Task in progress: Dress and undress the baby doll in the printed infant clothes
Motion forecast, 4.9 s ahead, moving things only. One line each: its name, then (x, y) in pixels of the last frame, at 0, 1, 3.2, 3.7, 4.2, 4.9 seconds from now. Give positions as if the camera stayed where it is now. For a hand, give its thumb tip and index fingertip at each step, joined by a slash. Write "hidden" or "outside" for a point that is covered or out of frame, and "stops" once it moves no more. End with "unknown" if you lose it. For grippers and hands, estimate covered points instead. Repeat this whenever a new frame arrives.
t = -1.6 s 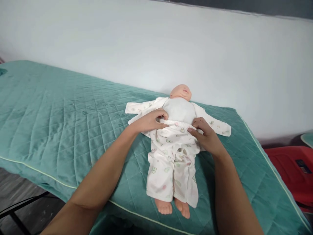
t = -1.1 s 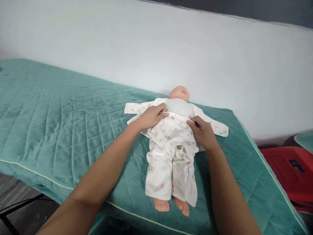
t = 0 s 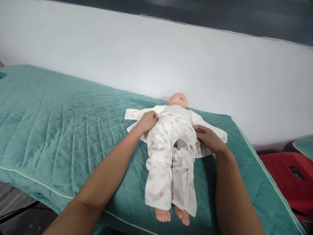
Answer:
right hand: (192, 133)/(192, 131) (188, 130)/(187, 126) (185, 127)/(182, 125) (186, 126)/(183, 124) (194, 123)/(191, 123) (188, 120)/(190, 126)

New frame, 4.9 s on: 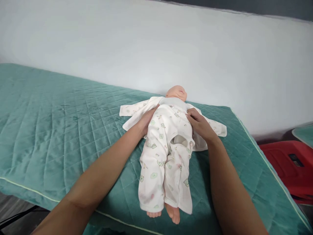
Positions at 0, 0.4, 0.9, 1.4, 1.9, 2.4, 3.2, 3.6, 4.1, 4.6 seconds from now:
left hand: (162, 105)/(167, 109) (163, 107)/(167, 110) (158, 104)/(158, 109) (169, 106)/(162, 108) (165, 100)/(162, 102) (148, 129)/(154, 121) (179, 221)/(177, 203) (173, 224)/(174, 223) (135, 212)/(140, 202) (138, 211)/(142, 213)
right hand: (185, 114)/(188, 120) (185, 108)/(187, 115) (184, 106)/(184, 110) (182, 108)/(184, 116) (182, 104)/(185, 108) (192, 143)/(193, 132) (182, 207)/(180, 201) (195, 225)/(188, 211) (199, 231)/(197, 223) (158, 206)/(153, 203)

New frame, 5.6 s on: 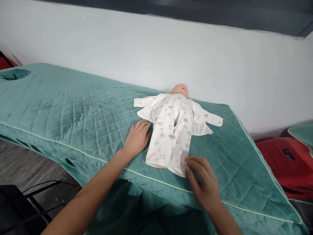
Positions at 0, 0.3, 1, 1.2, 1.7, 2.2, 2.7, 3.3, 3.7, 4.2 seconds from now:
printed infant shirt: (155, 106) (155, 106) (155, 106) (155, 106) (155, 106) (155, 107) (155, 108) (158, 107) (170, 108) (175, 114)
left hand: (148, 132)/(152, 125) (161, 131)/(166, 123) (167, 126)/(168, 122) (164, 127)/(166, 125) (159, 130)/(163, 131) (144, 115)/(139, 111) (142, 113)/(141, 114) (146, 109)/(143, 113) (174, 114)/(170, 120) (173, 102)/(174, 104)
right hand: (187, 165)/(184, 159) (189, 139)/(184, 133) (188, 135)/(184, 135) (188, 136)/(185, 137) (190, 139)/(188, 141) (204, 128)/(208, 130) (197, 123)/(198, 124) (191, 99)/(190, 102) (187, 97)/(186, 96) (187, 98)/(185, 96)

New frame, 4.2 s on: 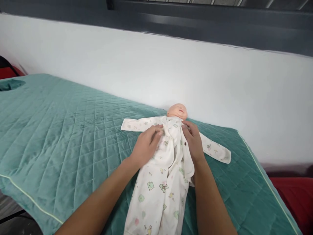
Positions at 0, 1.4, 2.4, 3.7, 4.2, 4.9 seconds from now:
printed infant shirt: (170, 140) (171, 144) (171, 145) (169, 147) (170, 148) (171, 149)
left hand: (162, 133)/(165, 135) (178, 119)/(177, 117) (177, 122)/(178, 115) (172, 120)/(180, 120) (171, 126)/(175, 128) (175, 129)/(177, 131)
right hand: (183, 126)/(181, 122) (180, 119)/(177, 118) (177, 123)/(179, 121) (177, 127)/(174, 121) (175, 134)/(180, 134) (180, 131)/(180, 131)

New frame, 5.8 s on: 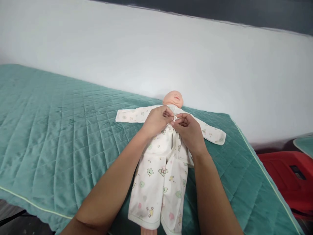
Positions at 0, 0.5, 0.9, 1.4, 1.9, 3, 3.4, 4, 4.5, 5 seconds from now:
printed infant shirt: (168, 135) (168, 137) (169, 136) (172, 134) (168, 134) (167, 133) (167, 133) (164, 132) (166, 127) (167, 128)
left hand: (172, 119)/(173, 118) (174, 118)/(176, 114) (169, 118)/(176, 114) (173, 134)/(171, 135) (171, 129)/(168, 130) (168, 131)/(169, 131) (164, 134)/(171, 127) (155, 115)/(157, 114) (146, 123)/(149, 123) (128, 121)/(130, 109)
right hand: (171, 122)/(176, 117) (171, 124)/(174, 115) (175, 127)/(178, 121) (176, 130)/(182, 139) (170, 123)/(172, 134) (175, 120)/(174, 129) (176, 121)/(175, 130) (176, 133)/(175, 132) (167, 156)/(160, 149) (169, 158)/(163, 159)

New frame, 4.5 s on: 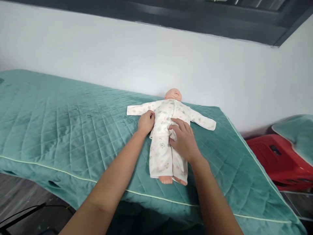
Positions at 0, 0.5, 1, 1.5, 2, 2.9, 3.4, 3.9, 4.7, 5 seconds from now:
left hand: (153, 114)/(155, 115) (137, 114)/(138, 105) (130, 112)/(132, 104) (129, 111)/(132, 107) (129, 111)/(131, 106) (136, 136)/(137, 127) (138, 182)/(143, 166) (136, 183)/(142, 168) (156, 176)/(159, 176) (154, 177)/(156, 177)
right hand: (173, 136)/(168, 131) (176, 135)/(172, 136) (195, 127)/(196, 120) (202, 127)/(208, 123) (206, 127)/(212, 123) (184, 110)/(185, 104) (170, 104)/(167, 106) (176, 147)/(174, 133) (177, 190)/(171, 179) (170, 178)/(167, 176)

